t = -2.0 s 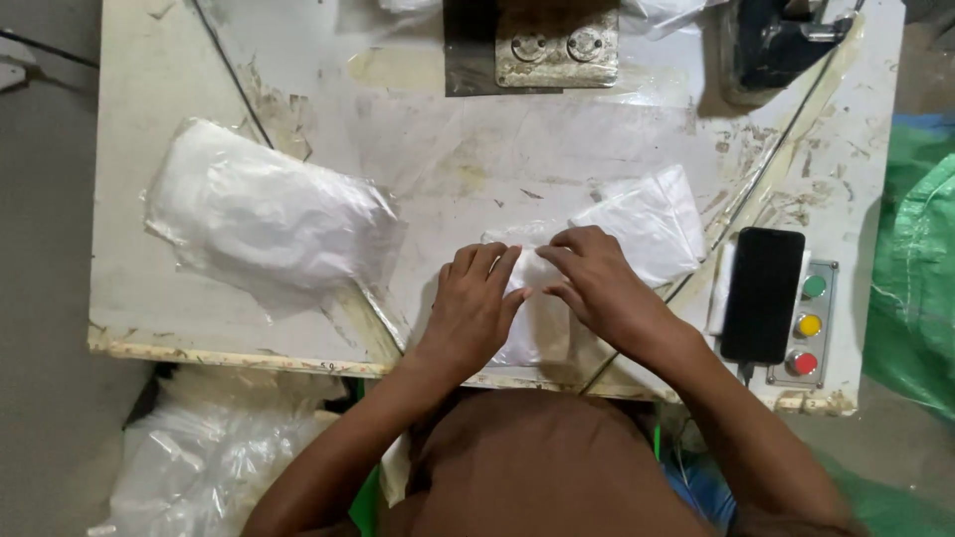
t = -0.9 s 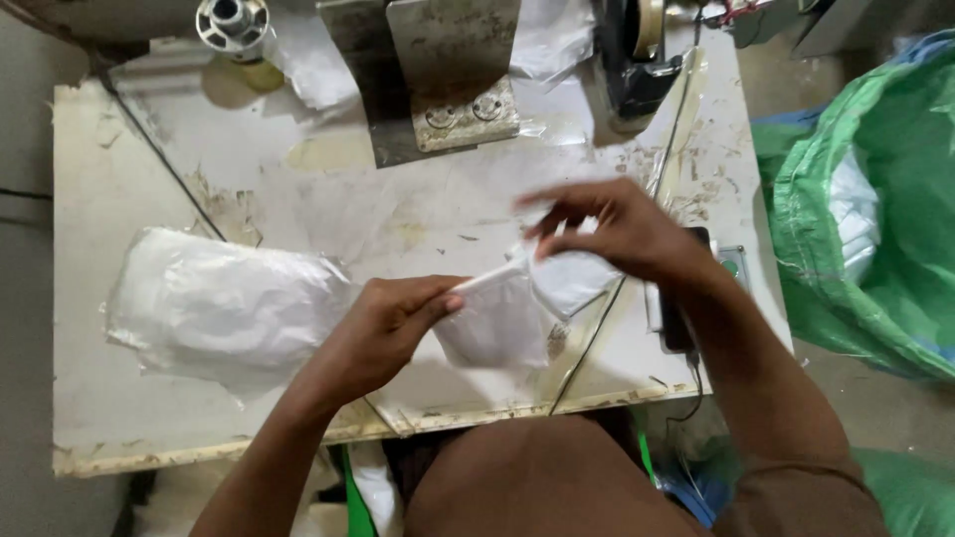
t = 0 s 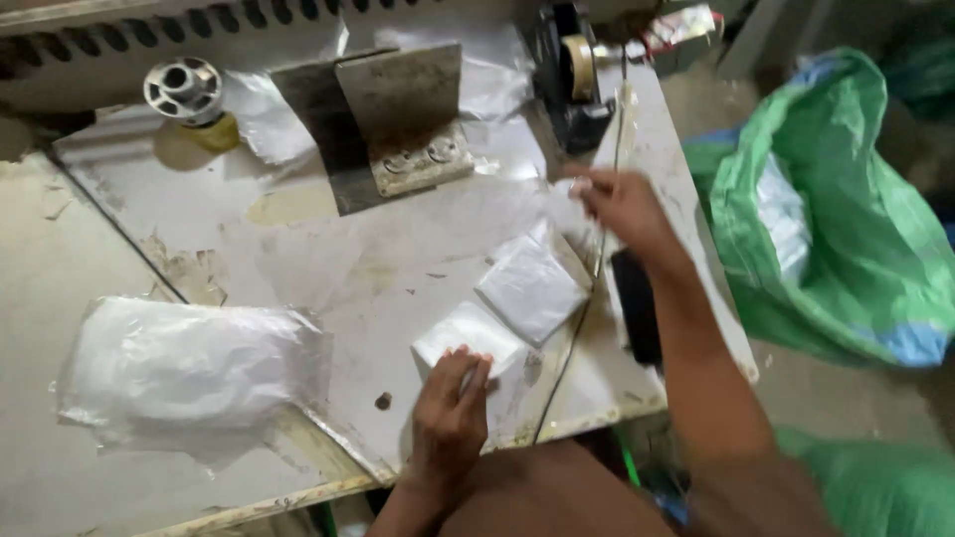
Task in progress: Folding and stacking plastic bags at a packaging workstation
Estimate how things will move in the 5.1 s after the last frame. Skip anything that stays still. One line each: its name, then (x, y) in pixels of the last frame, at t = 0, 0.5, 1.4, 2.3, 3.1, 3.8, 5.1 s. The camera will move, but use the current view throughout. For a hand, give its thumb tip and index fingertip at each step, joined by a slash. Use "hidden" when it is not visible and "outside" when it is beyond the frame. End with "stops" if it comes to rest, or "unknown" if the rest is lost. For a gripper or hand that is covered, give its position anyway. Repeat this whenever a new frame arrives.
folded white plastic bag packet: (469, 340) (540, 365) (341, 241) (339, 230) stops
folded white plastic bag packet: (533, 285) (533, 285) (356, 243) (355, 236) stops
bundle of clear plastic bags: (273, 116) (273, 116) (273, 116) (596, 181) (438, 417) (368, 398) (387, 378)
bundle of clear plastic bags: (492, 72) (492, 72) (498, 74) (546, 130) (530, 282) stops
left hand: (474, 381)/(489, 361) (517, 370)/(537, 353) (325, 227)/(257, 207) (597, 193)/(597, 207) (386, 434)/(383, 426) (327, 432)/(324, 454) (391, 414)/(399, 396)
right hand: (574, 190)/(566, 169) (530, 360)/(578, 318) (496, 31)/(498, 64) (602, 234)/(598, 226) (484, 372)/(481, 337) (496, 227)/(480, 208) (510, 163)/(503, 158)

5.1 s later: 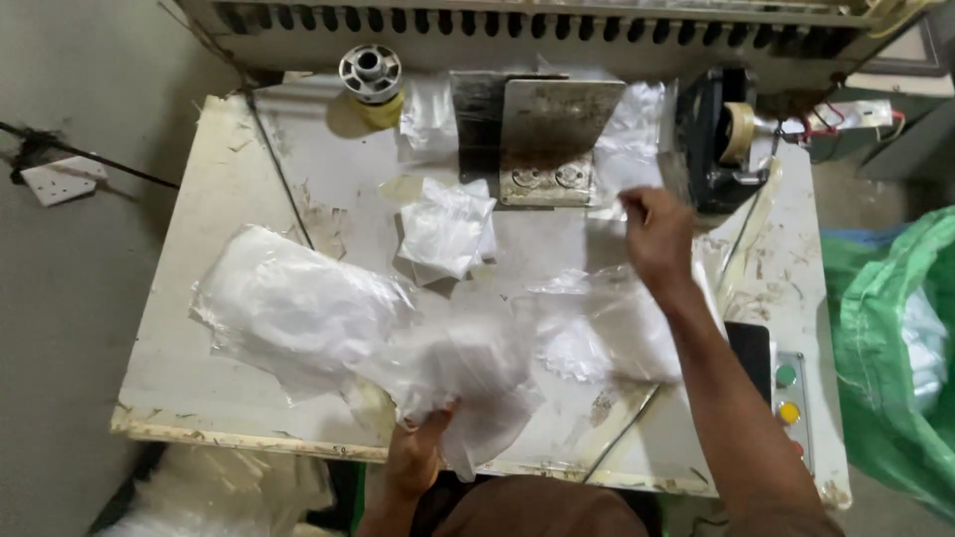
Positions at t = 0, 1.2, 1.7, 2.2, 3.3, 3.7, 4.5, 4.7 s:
bundle of clear plastic bags: (463, 376) (521, 461) hidden hidden (562, 507) (550, 482) (529, 377) (522, 371)
left hand: (452, 410)/(461, 396) (504, 492)/(491, 477) unknown
right hand: (626, 201)/(620, 194) (588, 405)/(602, 416) (611, 139)/(615, 139) (610, 362)/(604, 362) (591, 518)/(578, 500) (569, 500)/(528, 473) (544, 414)/(548, 393) (531, 385)/(531, 353)

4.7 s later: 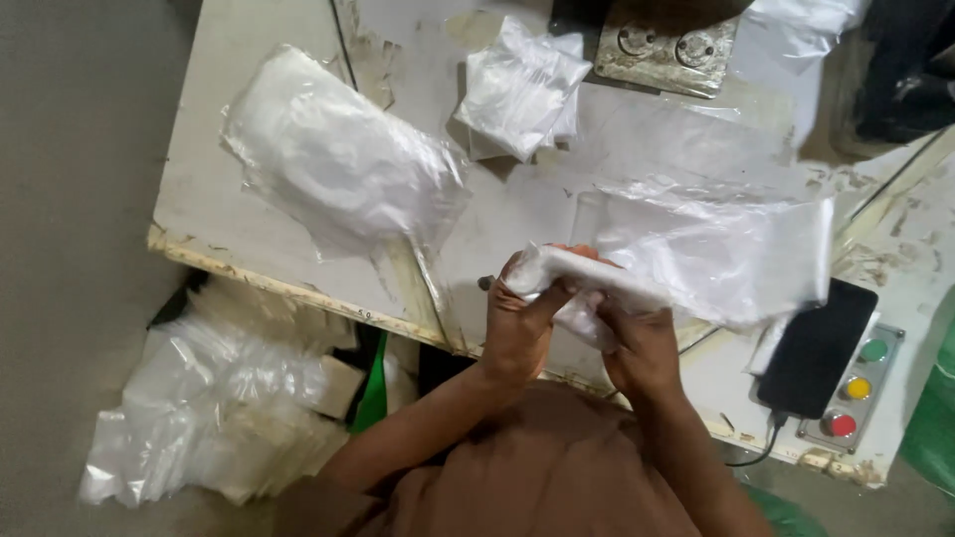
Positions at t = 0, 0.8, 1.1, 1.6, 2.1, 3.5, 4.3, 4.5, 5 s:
bundle of clear plastic bags: (585, 289) (490, 350) (588, 281) (561, 246) (592, 297) (568, 339) (590, 291) (579, 296) (562, 269)
left hand: (574, 285)/(556, 242) (504, 293)/(508, 295) (517, 284)/(528, 266) (629, 302)/(644, 290) (593, 320)/(593, 256) (572, 324)/(567, 292) (592, 321)/(601, 294) (567, 282)/(583, 280) (566, 312)/(585, 297)
right hand: (582, 300)/(590, 265) (529, 343)/(520, 311) (623, 300)/(630, 276) (638, 277)/(619, 300) (602, 291)/(603, 306) (593, 315)/(589, 276) (605, 317)/(610, 307) (769, 232)/(794, 154) outside

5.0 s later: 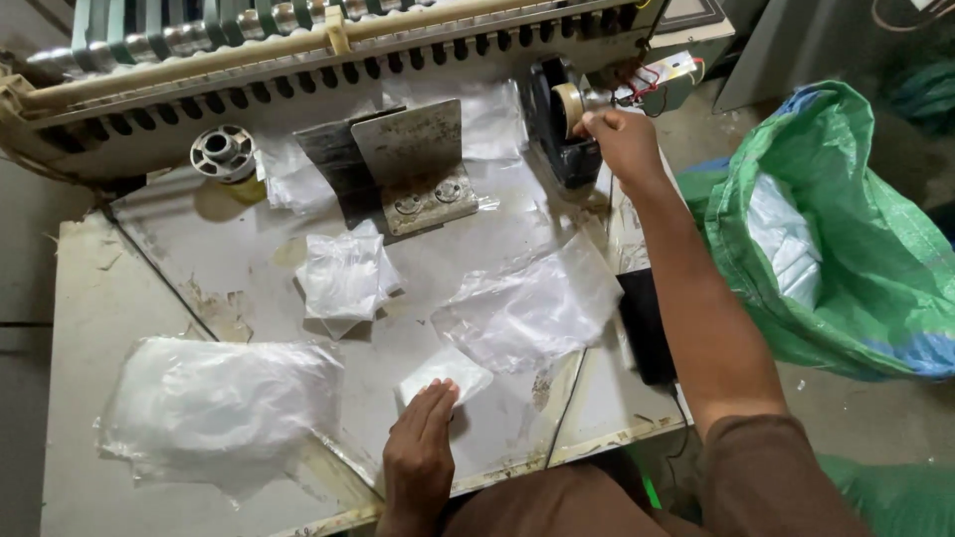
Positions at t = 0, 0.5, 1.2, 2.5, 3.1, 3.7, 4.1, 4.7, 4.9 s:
bundle of clear plastic bags: (445, 380) (473, 383) (427, 383) (405, 369) stops
bundle of clear plastic bags: (530, 309) (530, 309) (531, 323) (519, 501) (478, 462) (450, 376) (514, 338) (428, 465) (504, 333)
left hand: (448, 412)/(453, 392) (496, 415)/(487, 407) (420, 363)/(409, 338) (479, 527)/(497, 512) (479, 475)/(465, 464) (452, 375)/(430, 353) (305, 400)/(285, 404) (429, 438)/(442, 420) (417, 407)/(422, 377)
right hand: (589, 123)/(580, 141) (504, 380)/(507, 360) (565, 324)/(509, 263) (540, 499)/(509, 481) (516, 481)/(493, 464) (490, 401)/(493, 331) (523, 345)/(521, 322) (453, 446)/(425, 428) (511, 368)/(508, 350)

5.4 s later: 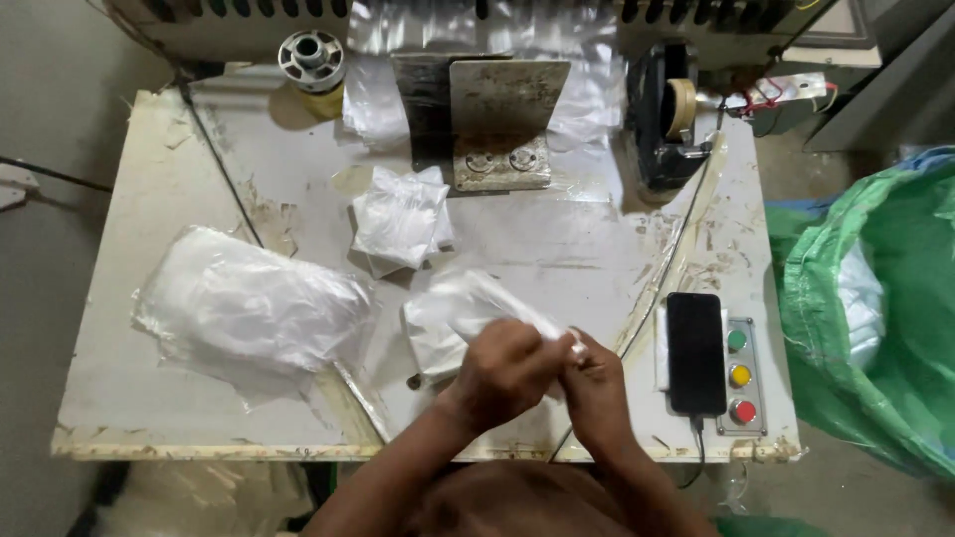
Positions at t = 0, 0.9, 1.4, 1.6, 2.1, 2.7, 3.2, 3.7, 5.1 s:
folded white plastic bag packet: (400, 218) (400, 218) (400, 218) (400, 218) (400, 218) (400, 218) (400, 218) (400, 218) (428, 274)
folded white plastic bag packet: (413, 225) (413, 225) (413, 225) (413, 225) (413, 225) (413, 225) (413, 225) (413, 225) (424, 288)
bundle of clear plastic bags: (500, 316) (574, 354) (568, 351) (556, 367) (567, 431) (558, 426) (585, 298) (563, 305) (441, 254)
left hand: (554, 342)/(565, 332) (572, 374)/(558, 316) (551, 361)/(547, 316) (559, 383)/(532, 324) (560, 405)/(553, 394) (550, 390)/(548, 393) (559, 301)/(575, 291) (575, 343)/(591, 329) (400, 297)/(364, 278)
right hand: (555, 341)/(550, 334) (611, 350)/(620, 312) (571, 368)/(589, 314) (575, 371)/(578, 333) (575, 394)/(565, 390) (564, 393)/(569, 391) (671, 201)/(678, 175) (703, 132)/(692, 145) (419, 293)/(437, 263)

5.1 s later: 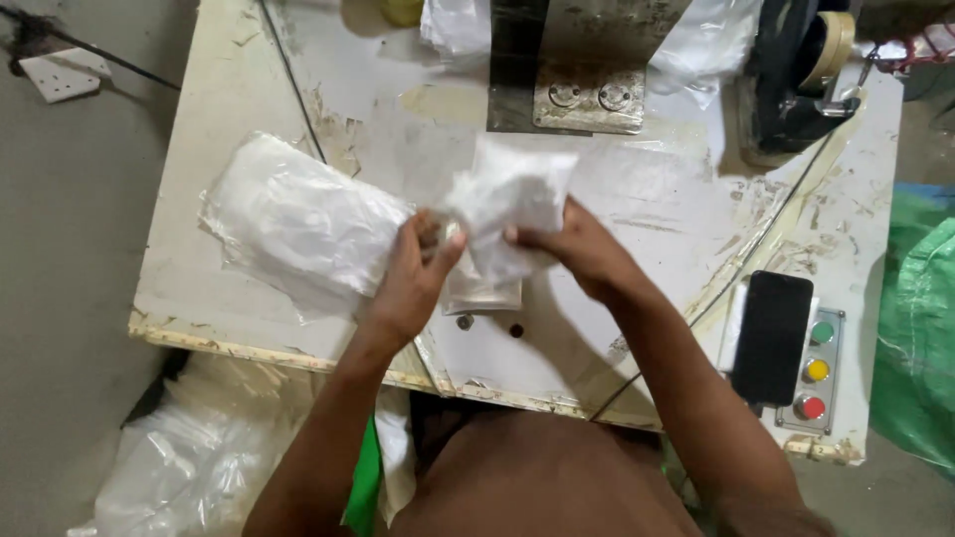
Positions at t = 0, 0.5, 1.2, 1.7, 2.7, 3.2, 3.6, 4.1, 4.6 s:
folded white plastic bag packet: (495, 216) (582, 331) hidden hidden hidden hidden hidden hidden hidden
folded white plastic bag packet: (489, 231) (584, 343) hidden hidden hidden hidden hidden hidden hidden
bundle of clear plastic bags: (483, 286) (588, 378) hidden hidden hidden hidden hidden hidden hidden
bundle of clear plastic bags: (519, 197) (623, 329) hidden hidden hidden hidden hidden hidden hidden
stack of clear plastic bags: (455, 27) (455, 27) (455, 27) outside outside (384, 34) (455, 248) (525, 334) (597, 286)
stack of clear plastic bags: (704, 42) (704, 42) (704, 42) outside (682, 16) (697, 37) (732, 168) (739, 220) (729, 214)
left hand: (473, 238)/(433, 213) (610, 355)/(588, 323) (402, 48)/(407, 72) outside outside/(460, 12) (362, 80)/(335, 71) (416, 254)/(407, 238) (516, 339)/(525, 315) (588, 252)/(582, 206)
right hand: (493, 237)/(512, 206) (614, 343)/(606, 322) (762, 167)/(759, 138) outside (658, 38)/(695, 34) (719, 58)/(721, 67) (727, 241)/(765, 234) (710, 289)/(720, 258) (609, 297)/(617, 295)

